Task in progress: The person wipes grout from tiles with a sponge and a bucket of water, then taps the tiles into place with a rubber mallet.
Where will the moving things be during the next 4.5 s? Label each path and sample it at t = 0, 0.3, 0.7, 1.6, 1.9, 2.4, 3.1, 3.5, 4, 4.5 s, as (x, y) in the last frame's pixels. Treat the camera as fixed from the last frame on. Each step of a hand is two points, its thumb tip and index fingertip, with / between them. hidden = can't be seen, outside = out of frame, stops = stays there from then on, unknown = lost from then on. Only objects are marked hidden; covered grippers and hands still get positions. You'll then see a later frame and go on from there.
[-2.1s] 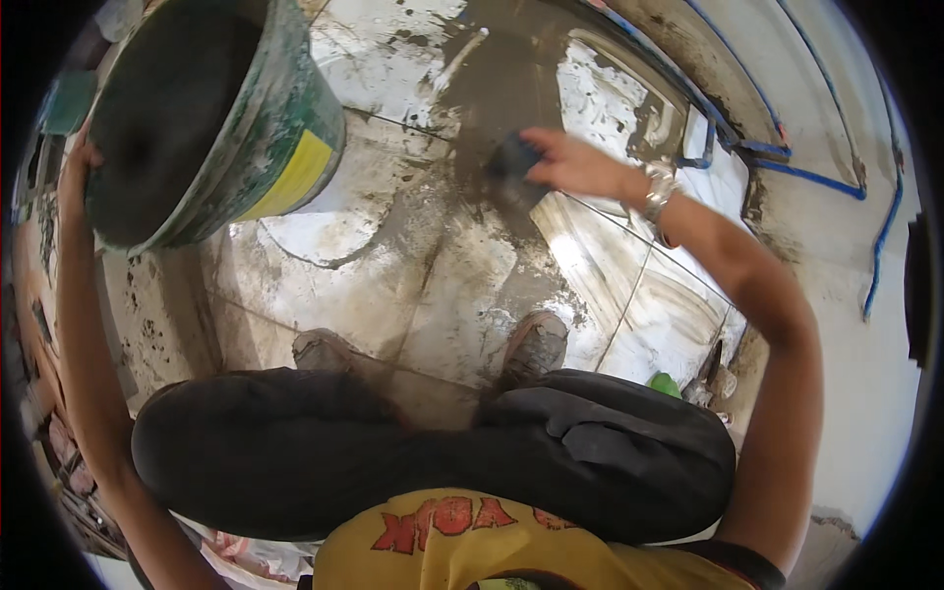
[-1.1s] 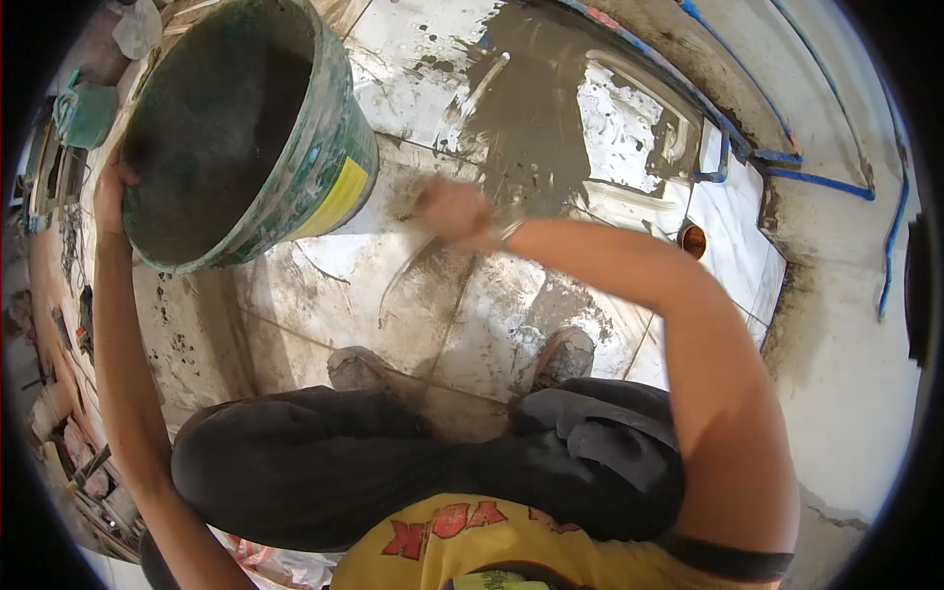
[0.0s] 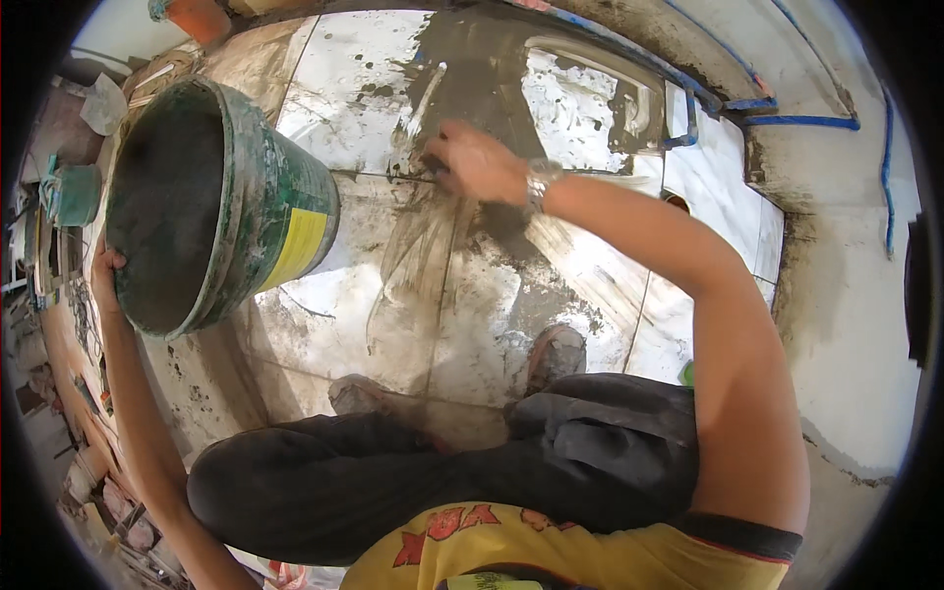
green plastic bucket: (218, 209) (223, 212) (218, 227) (210, 232) (210, 228) (211, 230) (208, 225) (211, 207) (258, 156) (280, 154)
blue sponge: (435, 159) (464, 333) (474, 231) (502, 58) (553, 261) (498, 154) (486, 86) outside hidden hidden
left hand: (111, 260)/(117, 221) (121, 259)/(126, 220) (110, 259)/(117, 230) (92, 274)/(100, 246) (99, 269)/(104, 243) (104, 301)/(104, 273) (115, 248)/(112, 217) (123, 229)/(123, 190) (138, 173)/(152, 115) (157, 152)/(180, 77)
right hand: (445, 185)/(432, 167) (478, 333)/(457, 312) (485, 230)/(480, 218) (508, 71)/(517, 39) (567, 267)/(558, 241) (519, 167)/(511, 150) (503, 98)/(505, 82) (437, 29)/outside (241, 181)/(249, 163) (258, 189)/(265, 175)

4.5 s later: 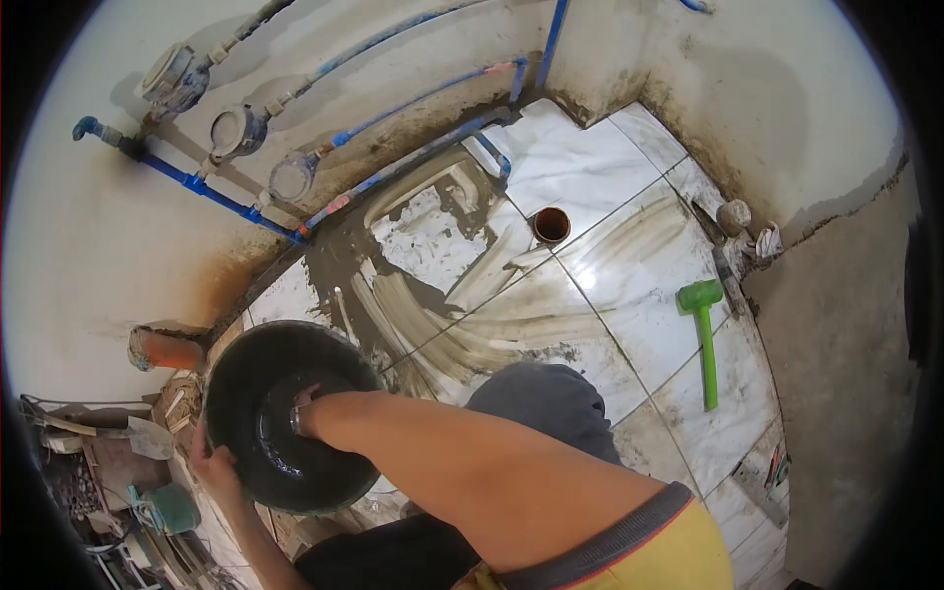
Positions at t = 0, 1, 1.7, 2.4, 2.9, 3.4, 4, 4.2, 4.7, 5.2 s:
green plastic bucket: (292, 419) (298, 414) (297, 412) (299, 408) (292, 401) (274, 445) (285, 460) (288, 454) (289, 463) (290, 472)
blue sponge: hidden hidden hidden hidden hidden (316, 311) (406, 401) (361, 310) (347, 337) (320, 343)
left hand: (226, 454)/(207, 411) (222, 449)/(208, 411) (222, 451)/(206, 412) (225, 441)/(209, 400) (212, 443)/(198, 406) (215, 496)/(202, 476) (228, 506)/(216, 481) (227, 503)/(215, 479) (228, 503)/(217, 481) (229, 510)/(219, 488)
right hand: (301, 441)/(299, 429) (279, 422)/(273, 403) (294, 439)/(289, 423) (271, 433)/(265, 428) (285, 436)/(280, 425) (299, 314)/(309, 319) (419, 398)/(408, 396) (373, 318)/(366, 313) (358, 345)/(354, 340) (331, 345)/(325, 342)

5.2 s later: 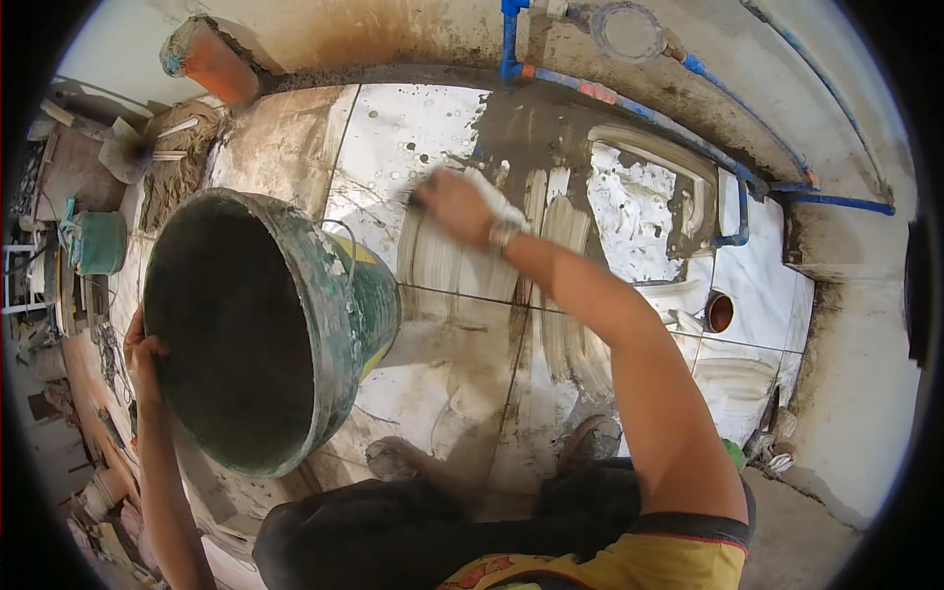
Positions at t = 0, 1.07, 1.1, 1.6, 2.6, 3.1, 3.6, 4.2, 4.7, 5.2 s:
green plastic bucket: (265, 327) (260, 343) (260, 343) (262, 337) (268, 331) (396, 299) (331, 319) (322, 291) (316, 286) (270, 281)
blue sponge: (419, 199) hidden hidden (414, 168) (203, 339) hidden hidden hidden hidden (199, 275)
left hand: (156, 342)/(157, 297) (159, 351)/(166, 306) (158, 352)/(166, 307) (160, 352)/(168, 305) (155, 328)/(158, 284) (186, 340)/(186, 263) (175, 349)/(172, 258) (179, 301)/(184, 221) (171, 299)/(173, 221) (151, 272)/(156, 223)
right hand: (432, 212)/(426, 202) (411, 92)/(415, 88) (419, 92)/(423, 88) (431, 166)/(426, 153) (238, 333)/(207, 272) (328, 281)/(330, 258) (282, 291)/(285, 271) (295, 306)/(290, 283) (282, 331)/(271, 310) (199, 241)/(245, 241)

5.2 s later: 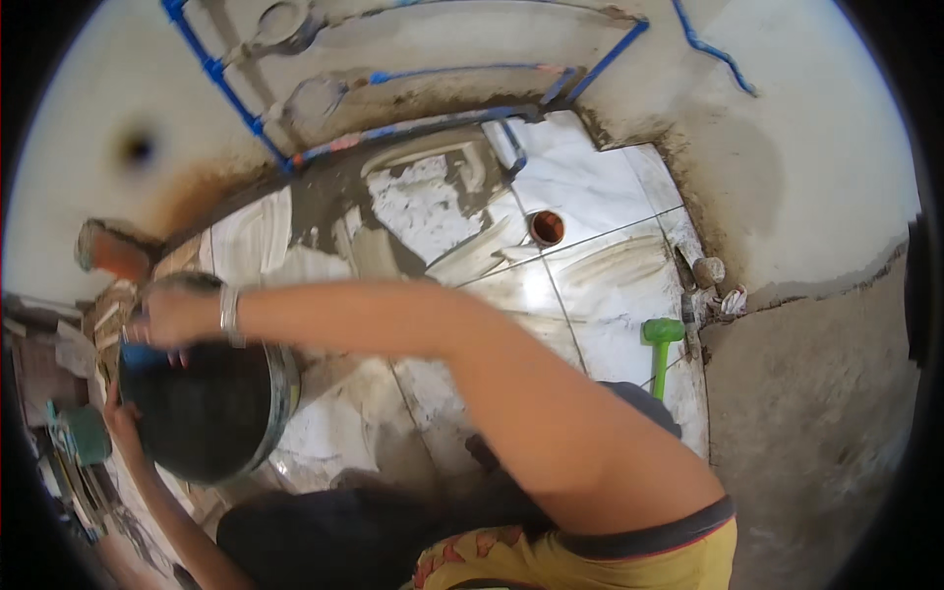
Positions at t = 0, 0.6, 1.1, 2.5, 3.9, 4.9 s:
green plastic bucket: (204, 381) (215, 390) (200, 424) (199, 423) (212, 421) (214, 411)
blue sponge: (145, 353) (443, 266) (509, 203) (559, 257) (508, 268) (378, 336)
left hand: (125, 398)/(118, 365) (133, 427)/(127, 407) (116, 442)/(117, 428) (123, 445)/(126, 438) (124, 449)/(124, 434) (119, 440)/(123, 422)
right hand: (138, 329)/(163, 332) (459, 269)/(432, 241) (506, 214)/(518, 201) (563, 253)/(567, 251) (505, 267)/(509, 267) (388, 339)/(379, 319)

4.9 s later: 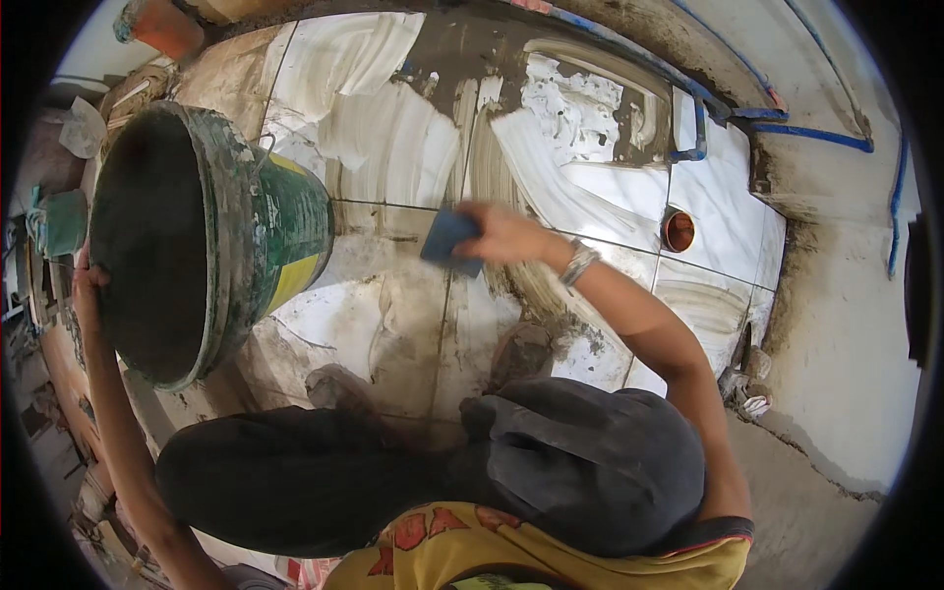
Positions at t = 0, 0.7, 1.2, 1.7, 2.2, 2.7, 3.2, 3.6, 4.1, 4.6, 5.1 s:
green plastic bucket: (207, 240) (203, 254) (205, 255) (200, 269) (204, 277) (206, 275) (203, 278) (202, 277) (206, 281) (203, 264) (207, 228)
blue sponge: (453, 240) (520, 273) (515, 293) (483, 59) (453, 140) (439, 60) (461, 16) (490, 47) (492, 30) (569, 39) hidden
left hand: (80, 264)/(95, 235) (85, 273)/(89, 247) (90, 267)/(95, 242) (91, 292)/(94, 260) (94, 294)/(95, 263) (105, 293)/(105, 251) (103, 298)/(102, 257) (101, 300)/(99, 262) (103, 301)/(101, 262) (103, 294)/(107, 252) (102, 244)/(104, 200)
right hand: (466, 251)/(463, 220) (530, 255)/(511, 240) (526, 283)/(506, 268) (491, 68)/(491, 47) (475, 163)/(461, 133) (458, 75)/(449, 65) (470, 32)/(469, 28) (501, 76)/(500, 72) (501, 51)/(498, 48) (560, 62)/(560, 57) (202, 156)/(186, 120)

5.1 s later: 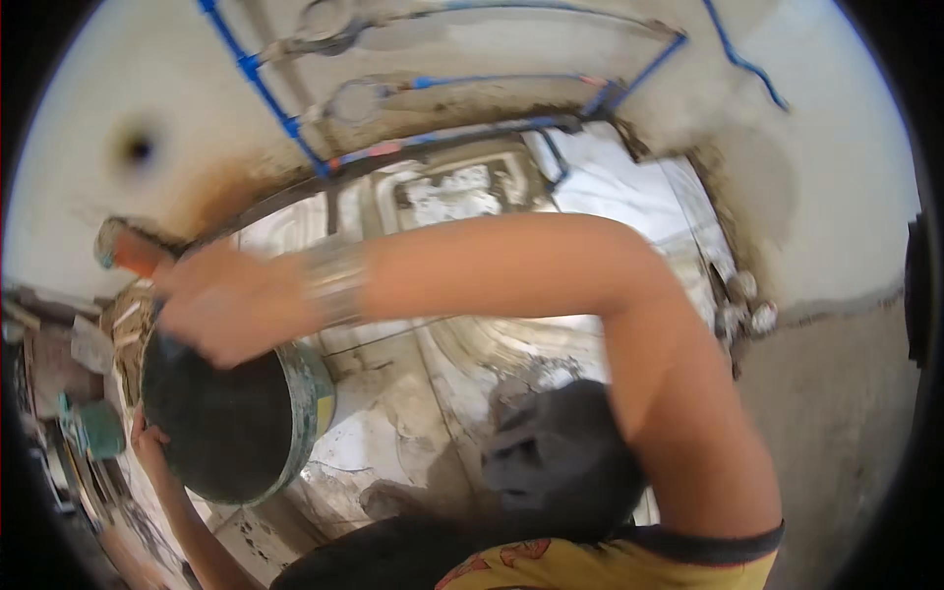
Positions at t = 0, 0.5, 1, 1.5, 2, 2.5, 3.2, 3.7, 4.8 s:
green plastic bucket: (236, 406) (239, 381) (270, 376) (256, 378) (230, 383) (232, 381) (234, 405) (246, 420) (245, 445)
blue sponge: hidden hidden hidden hidden hidden hidden (281, 201) (363, 321) (356, 175)
left hand: (153, 429)/(144, 396) (156, 422)/(145, 378) (183, 412)/(167, 364) (161, 425)/(146, 381) (152, 414)/(143, 377) (148, 421)/(138, 386) (153, 430)/(149, 409) (165, 447)/(156, 416) (161, 465)/(152, 437)
right hand: (226, 341)/(207, 323) (242, 406)/(235, 389) (268, 377)/(260, 356) (226, 394)/(223, 393) (211, 399)/(201, 387) (202, 417)/(191, 407) (266, 194)/(266, 205) (380, 326)/(363, 315) (361, 185)/(354, 174)

